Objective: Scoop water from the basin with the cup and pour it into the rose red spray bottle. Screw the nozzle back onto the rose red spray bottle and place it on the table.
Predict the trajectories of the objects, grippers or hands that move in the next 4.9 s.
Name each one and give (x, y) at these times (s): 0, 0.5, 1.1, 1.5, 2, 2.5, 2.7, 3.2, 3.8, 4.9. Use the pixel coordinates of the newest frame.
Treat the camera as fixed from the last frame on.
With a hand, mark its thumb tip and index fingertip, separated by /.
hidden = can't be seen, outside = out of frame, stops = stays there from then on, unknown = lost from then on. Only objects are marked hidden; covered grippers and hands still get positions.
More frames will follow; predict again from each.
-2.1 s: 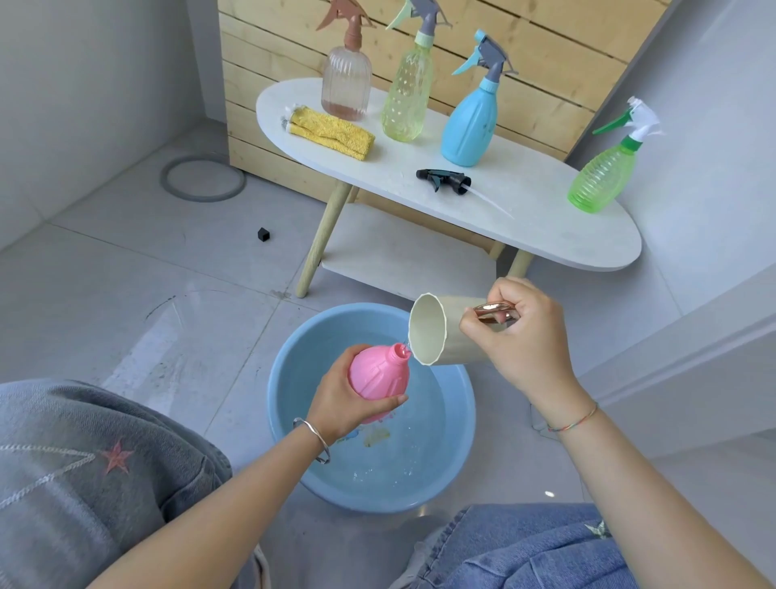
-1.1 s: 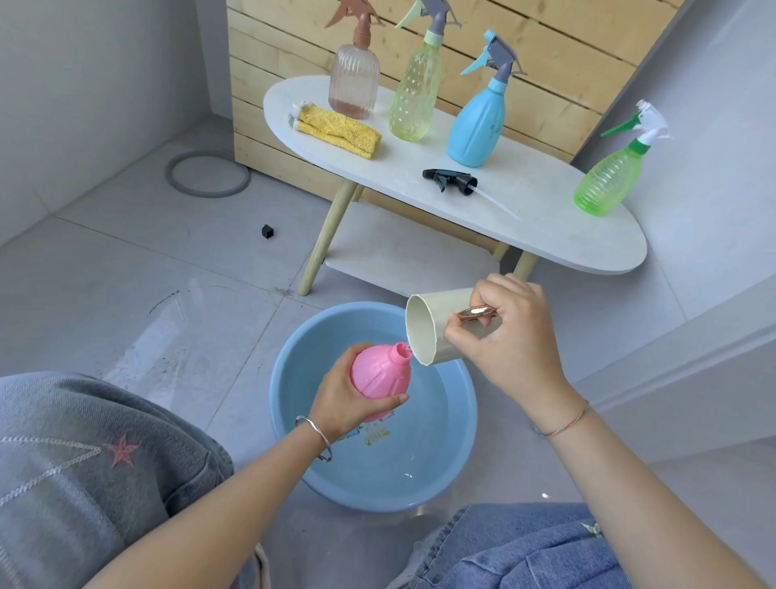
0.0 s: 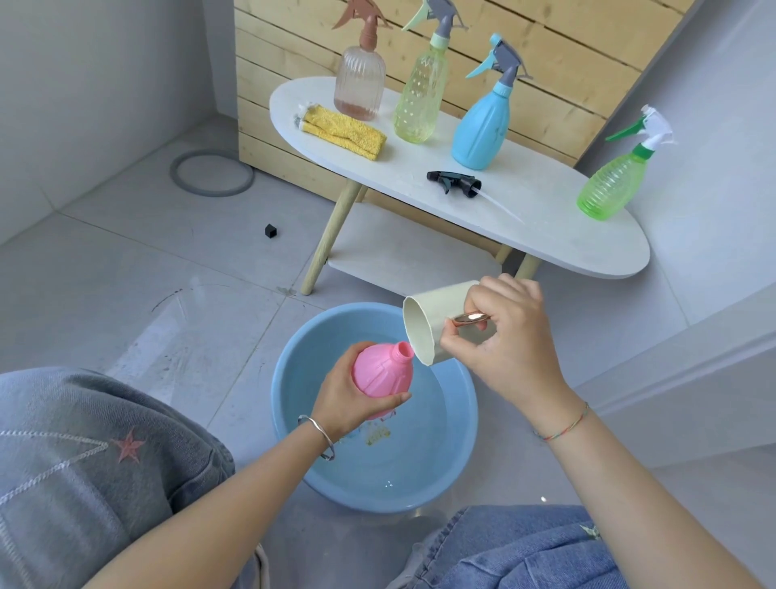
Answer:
pink spray bottle: (383, 374) (383, 372) (422, 274) (469, 189) (495, 174) (479, 150) (454, 138) (434, 136) (459, 152) (454, 162)
cream cup with metal ring handle: (443, 323) (438, 320) (551, 230) (586, 205) (548, 206) (551, 192) stops
black spray nozzle: (455, 183) (455, 183) (455, 183) (455, 183) (455, 183) (455, 183) (455, 183) (473, 151) outside (475, 88)
left hand: (409, 396)/(378, 349) (410, 393)/(380, 347) (455, 290)/(420, 246) (508, 194)/(464, 163) (528, 175)/(487, 151) (511, 153)/(473, 128) (485, 139)/(450, 115) (462, 134)/(429, 112) (486, 150)/(454, 136) (480, 165)/(449, 141)
right hand: (452, 316)/(479, 324) (443, 319)/(469, 329) (621, 239)/(642, 264) (642, 208)/(654, 228) (594, 210)/(603, 230) (564, 153)/(569, 141) (487, 162)/(491, 151) (485, 153)/(490, 152) (559, 7)/outside (455, 106)/(477, 98)

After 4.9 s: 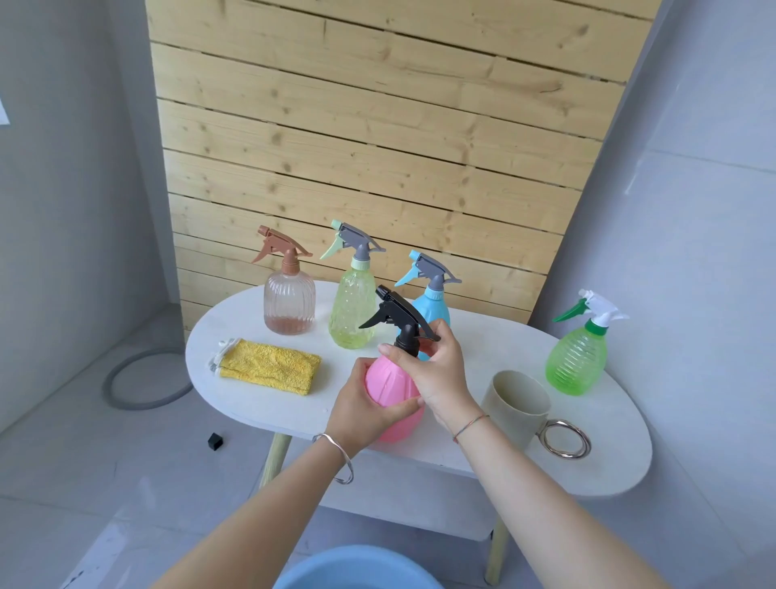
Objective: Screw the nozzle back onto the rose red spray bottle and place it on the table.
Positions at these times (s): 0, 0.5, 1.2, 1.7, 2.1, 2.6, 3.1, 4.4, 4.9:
black spray nozzle: (401, 317) (399, 314) (400, 317) (412, 324) (403, 320) (412, 324) (423, 337) (415, 338) (409, 323)
left hand: (425, 400)/(387, 366) (426, 397)/(387, 367) (419, 400)/(394, 363) (421, 400)/(393, 364) (422, 399)/(393, 365) (422, 398)/(391, 366) (420, 398)/(390, 365) (417, 401)/(399, 356) (408, 390)/(402, 359)
right hand: (381, 348)/(405, 330) (399, 349)/(393, 330) (402, 353)/(397, 330) (396, 354)/(435, 329) (407, 313)/(400, 293) (441, 309)/(414, 292) (454, 305)/(433, 310) (405, 357)/(397, 339) (406, 354)/(396, 341)

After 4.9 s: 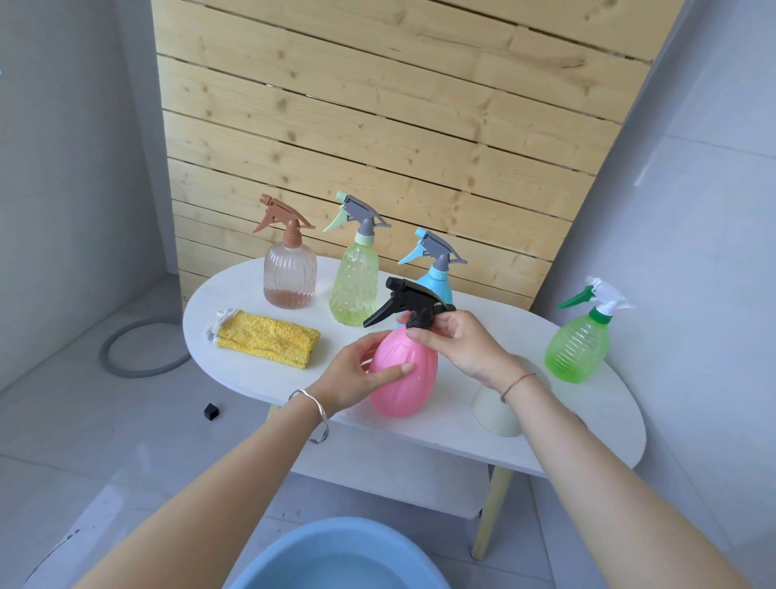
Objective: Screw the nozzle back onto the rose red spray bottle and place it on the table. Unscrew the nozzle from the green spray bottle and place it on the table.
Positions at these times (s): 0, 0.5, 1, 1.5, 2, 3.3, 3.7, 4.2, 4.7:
pink spray bottle: (404, 370) (416, 357) (512, 294) (509, 331) (506, 329) (505, 336) stops
black spray nozzle: (412, 301) (427, 280) (529, 228) (521, 274) (521, 273) hidden hidden hidden hidden
green ribbed spray bottle: (577, 349) (577, 349) (577, 349) (577, 349) (577, 349) (520, 336) (519, 360) (552, 347) (514, 335)
white and green spray nozzle: (603, 298) (603, 298) (603, 298) (603, 298) (603, 298) (603, 197) (637, 96) outside outside
left hand: (408, 369)/(403, 337) (414, 345)/(407, 322) (465, 304)/(416, 280) (472, 322)/(417, 287) (474, 321)/(417, 287) (585, 374)/(541, 284) (565, 363)/(530, 310) (654, 243)/(565, 274) (479, 220)/(571, 269)
right hand: (408, 332)/(399, 319) (418, 311)/(426, 312) (518, 255)/(524, 251) (511, 297)/(517, 291) (508, 296)/(517, 289) (579, 250)/(580, 231) (615, 195)/(544, 214) (718, 68)/(573, 120) (752, 43)/(603, 82)

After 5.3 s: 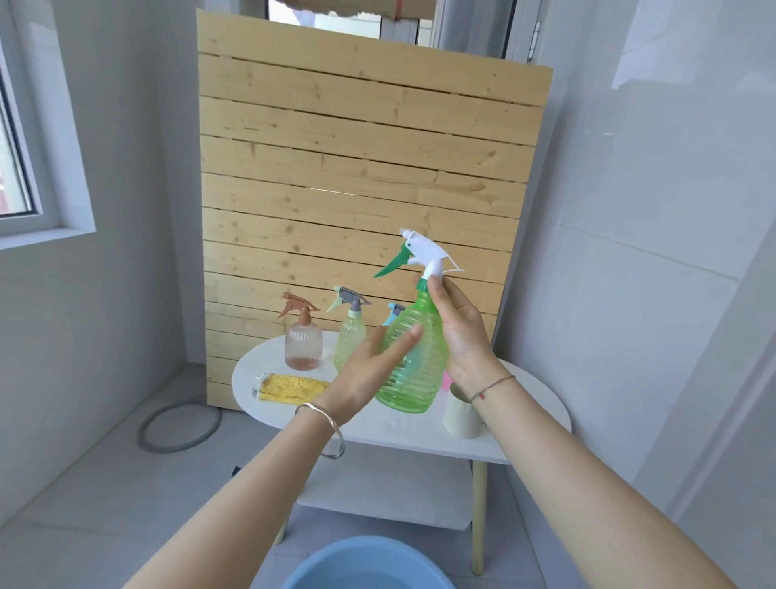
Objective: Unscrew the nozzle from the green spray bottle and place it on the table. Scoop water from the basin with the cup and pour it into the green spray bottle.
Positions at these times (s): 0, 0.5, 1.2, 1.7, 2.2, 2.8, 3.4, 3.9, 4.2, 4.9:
cream cup with metal ring handle: (464, 412) (464, 412) (464, 412) (464, 412) (466, 408) (488, 442) outside outside outside outside
green ribbed spray bottle: (412, 353) (387, 395) (349, 388) (365, 396) (388, 417) (367, 507) outside outside outside outside
white and green spray nozzle: (422, 254) (460, 208) (386, 386) (385, 394) stops
left hand: (418, 328)/(412, 326) (399, 386)/(389, 377) (358, 376)/(346, 371) (375, 388)/(364, 380) (407, 407)/(382, 395) (394, 508)/(367, 482) outside outside outside outside/(306, 568)
right hand: (425, 278)/(415, 278) (462, 226)/(454, 228) (386, 385)/(389, 396) (403, 371)/(405, 373) (494, 408)/(492, 417) (523, 444)/(517, 453) outside outside outside outside

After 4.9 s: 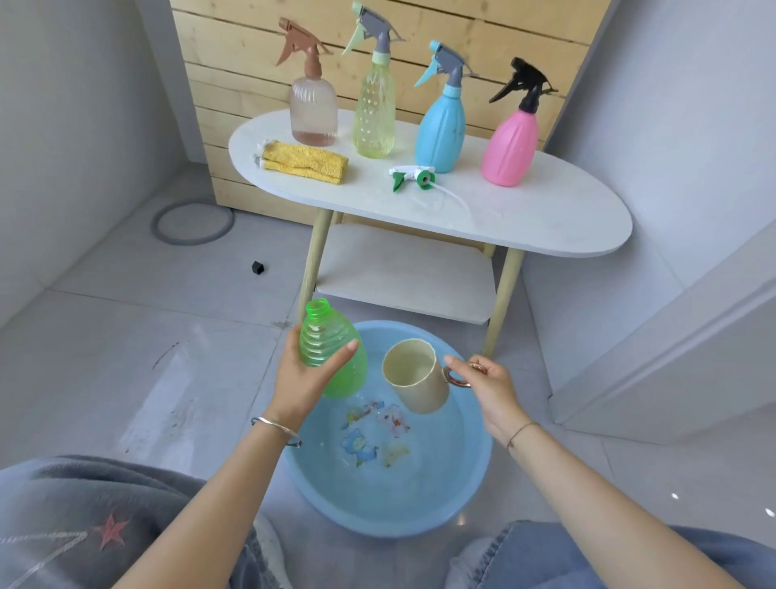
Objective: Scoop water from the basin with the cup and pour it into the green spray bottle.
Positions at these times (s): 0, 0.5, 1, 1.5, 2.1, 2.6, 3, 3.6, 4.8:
cream cup with metal ring handle: (416, 375) (463, 343) (462, 350) (470, 346) (474, 345) (466, 347) (460, 347) (449, 345) (419, 422)
green ribbed spray bottle: (332, 350) (372, 373) (386, 385) (390, 390) (393, 392) (395, 395) (397, 397) (393, 397) (345, 378)
left hand: (362, 344)/(328, 327) (403, 388)/(376, 343) (411, 409)/(390, 359) (412, 413)/(392, 365) (416, 415)/(395, 368) (419, 416)/(397, 368) (420, 419)/(397, 370) (418, 418)/(394, 370) (371, 382)/(345, 359)
right hand: (445, 357)/(474, 374) (506, 310)/(543, 329) (490, 311)/(527, 327) (492, 308)/(530, 323) (486, 310)/(527, 324) (473, 313)/(511, 326) (464, 319)/(500, 329) (445, 323)/(480, 326) (426, 400)/(447, 410)

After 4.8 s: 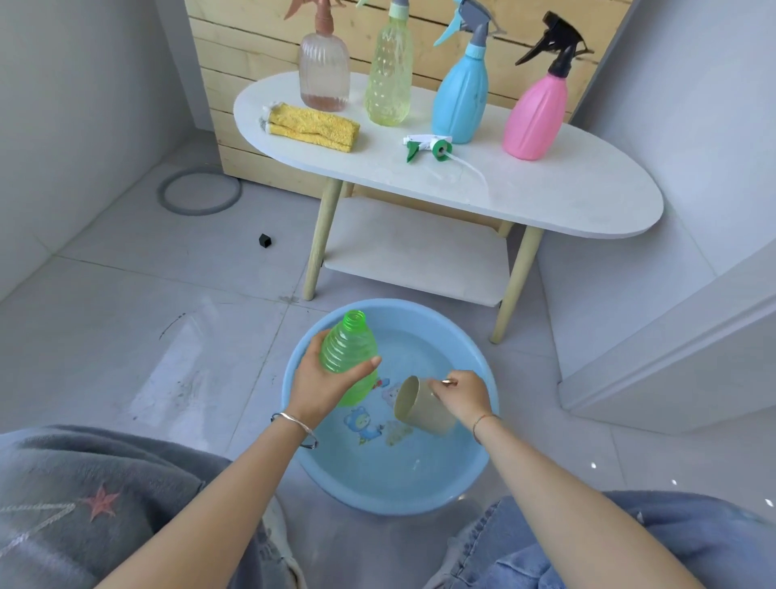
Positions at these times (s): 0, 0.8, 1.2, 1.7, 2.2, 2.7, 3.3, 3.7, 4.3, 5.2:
cream cup with metal ring handle: (424, 404) (412, 433) (406, 390) (463, 322) (463, 331) (473, 328) (478, 323) (472, 323) (464, 323) (447, 318)
green ribbed spray bottle: (350, 357) (340, 349) (334, 340) (374, 352) (388, 362) (392, 367) stops
left hand: (376, 362)/(350, 337) (368, 352)/(334, 324) (363, 343)/(329, 317) (406, 366)/(374, 325) (420, 383)/(390, 335) (422, 389)/(393, 340) (422, 393)/(394, 345) stops
right hand: (432, 382)/(453, 393) (419, 416)/(441, 420) (434, 378)/(457, 387) (504, 297)/(537, 316) (502, 296)/(542, 318) (504, 292)/(539, 315) (499, 287)/(545, 304) (489, 286)/(538, 303) (476, 290)/(520, 303) (446, 302)/(485, 310)

